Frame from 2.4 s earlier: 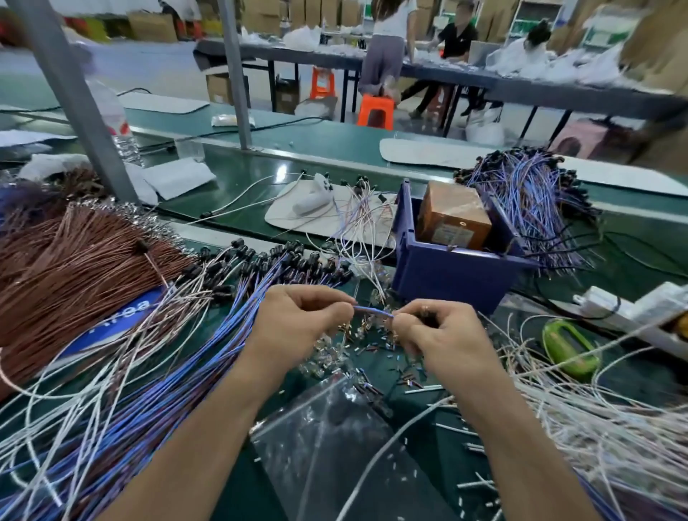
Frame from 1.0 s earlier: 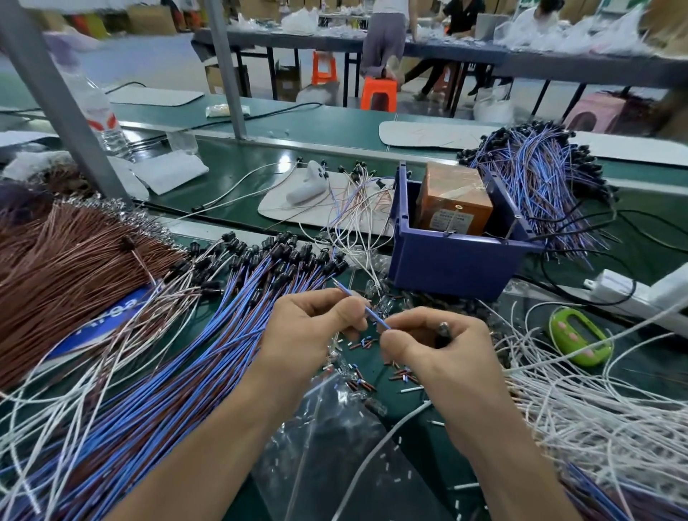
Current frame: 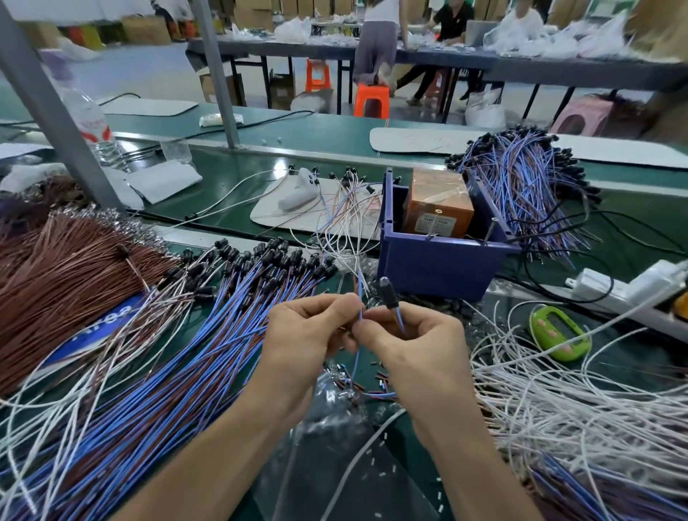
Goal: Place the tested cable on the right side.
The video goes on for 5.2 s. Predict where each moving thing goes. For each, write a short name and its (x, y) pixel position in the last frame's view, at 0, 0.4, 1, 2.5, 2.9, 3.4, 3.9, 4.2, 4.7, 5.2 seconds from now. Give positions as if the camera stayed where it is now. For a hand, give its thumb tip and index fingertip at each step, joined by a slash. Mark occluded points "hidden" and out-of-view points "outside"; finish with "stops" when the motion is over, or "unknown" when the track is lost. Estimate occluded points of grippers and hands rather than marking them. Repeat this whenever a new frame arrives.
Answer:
blue and brown cable with black socket: (368, 392) (401, 351) (490, 348) (491, 351) (491, 344) (497, 349) (475, 370) (473, 367) (664, 410) outside
left hand: (362, 300)/(367, 314) (404, 264)/(410, 275) (411, 244)/(430, 259) (409, 234)/(409, 248) (410, 234)/(410, 250) (416, 239)/(405, 258) (473, 264)/(470, 270) (466, 246)/(472, 256) (515, 355)/(519, 354) (613, 505)/(625, 507)
right hand: (352, 324)/(355, 316) (411, 278)/(412, 274) (493, 275)/(498, 277) (495, 285)/(499, 291) (496, 278)/(496, 285) (491, 284)/(497, 290) (458, 283)/(463, 291) (597, 302)/(566, 305) outside outside

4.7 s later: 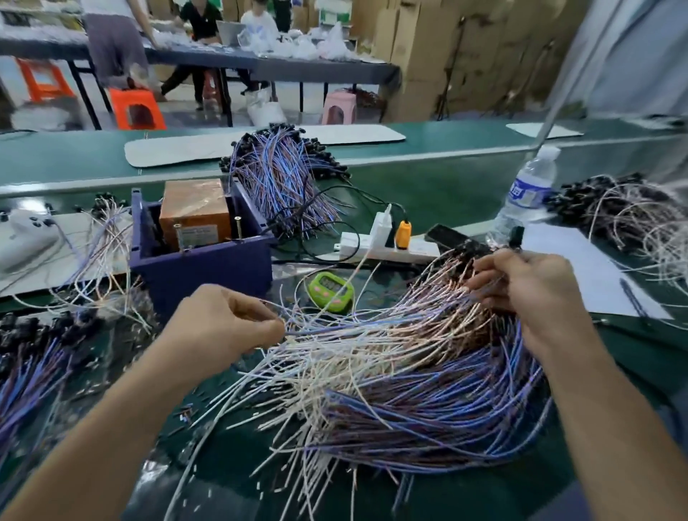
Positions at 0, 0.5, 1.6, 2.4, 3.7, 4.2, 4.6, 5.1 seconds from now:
blue and brown cable with black socket: (382, 320) (457, 422) hidden hidden hidden hidden hidden hidden
blue and brown cable with black socket: hidden hidden hidden hidden (26, 455) outside (101, 383) (192, 377)
left hand: (285, 329)/(284, 328) (368, 403)/(372, 401) (238, 356)/(256, 338) outside outside outside (115, 388)/(122, 378) (109, 395)/(95, 386)
right hand: (498, 252)/(477, 269) (531, 307)/(547, 342) (246, 333)/(267, 346) (53, 377)/(32, 386) (88, 335)/(66, 345) (4, 277)/outside (195, 264)/(155, 304) (181, 358)/(187, 363)

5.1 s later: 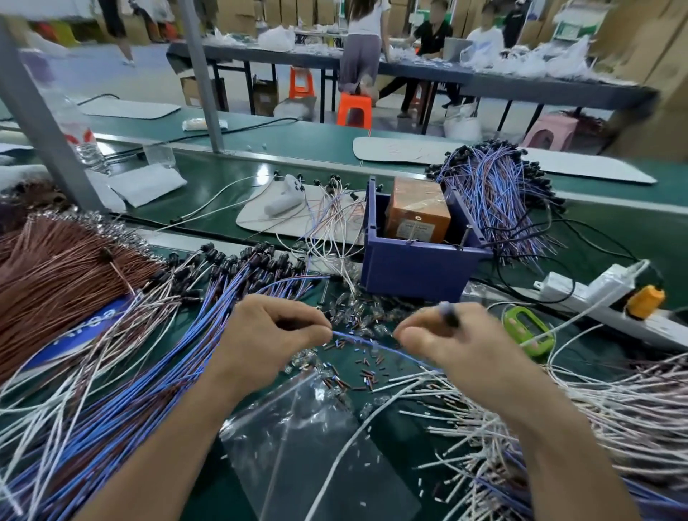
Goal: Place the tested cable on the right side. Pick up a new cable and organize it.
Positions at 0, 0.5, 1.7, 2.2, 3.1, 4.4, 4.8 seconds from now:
blue and brown cable with black socket: (398, 352) (397, 403) (409, 355) (415, 349) (414, 356) (411, 361) (414, 388)
left hand: (333, 334)/(331, 323) (326, 327)/(328, 318) (404, 289)/(420, 288) (399, 263)/(411, 269) (398, 264)/(409, 271) (422, 263)/(425, 270) (449, 277)/(451, 284)
right hand: (399, 333)/(396, 338) (371, 340)/(367, 353) (435, 309)/(428, 310) (462, 292)/(451, 296) (457, 296)/(448, 301) (448, 297)/(439, 302) (442, 298)/(430, 309)

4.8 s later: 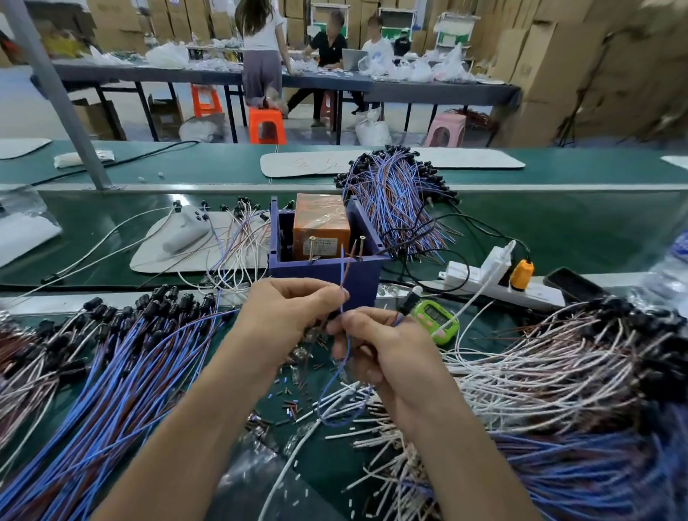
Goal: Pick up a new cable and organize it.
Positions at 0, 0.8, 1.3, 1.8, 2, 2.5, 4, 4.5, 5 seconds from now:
blue and brown cable with black socket: (326, 414) outside (594, 510) hidden hidden hidden hidden hidden hidden
blue and brown cable with black socket: hidden hidden hidden hidden hidden (175, 403) (323, 404) (343, 415) (351, 425)
left hand: (345, 294)/(347, 300) (483, 439)/(473, 448) (522, 453)/(524, 446) (434, 352)/(441, 364) (329, 364)/(363, 337) (142, 339)/(132, 328) (264, 379)/(250, 377) (236, 355)/(230, 346) (186, 323)/(192, 333)
right hand: (343, 315)/(329, 330) (683, 443)/(682, 476) outside (497, 372)/(503, 384) (377, 343)/(378, 351) (237, 332)/(206, 319) (310, 353)/(301, 361) (312, 356)/(313, 371) (318, 352)/(317, 364)

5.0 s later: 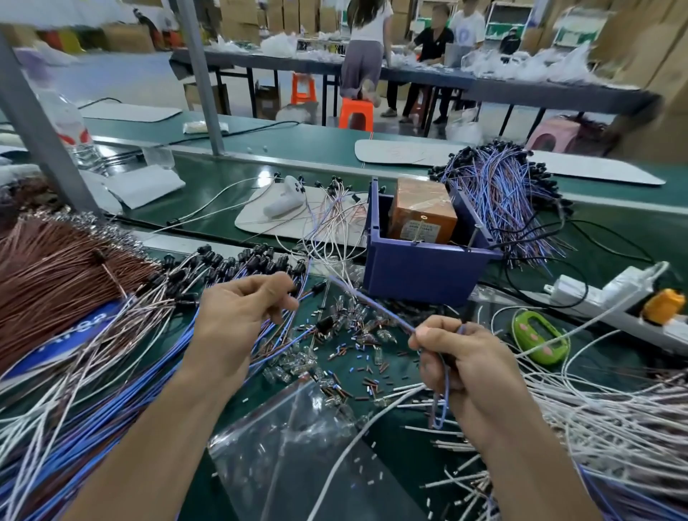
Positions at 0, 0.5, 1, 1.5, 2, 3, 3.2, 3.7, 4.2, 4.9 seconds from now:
blue and brown cable with black socket: (442, 419) (401, 427) (442, 387) (448, 373) (447, 378) (446, 380) (446, 380) (448, 387) (500, 429) outside
left hand: (294, 276)/(296, 288) (375, 303)/(385, 311) (403, 263)/(415, 282) (409, 264)/(416, 295) (419, 262)/(422, 291) (407, 260)/(410, 292) (405, 260)/(407, 294) (421, 264)/(416, 294) (450, 272)/(464, 287) (661, 520)/(613, 515)
right hand: (411, 336)/(414, 346) (389, 346)/(378, 348) (455, 303)/(456, 307) (482, 298)/(482, 299) (479, 297)/(479, 301) (481, 298)/(482, 300) (479, 298)/(478, 301) (481, 297)/(490, 302) (590, 331)/(555, 335) outside

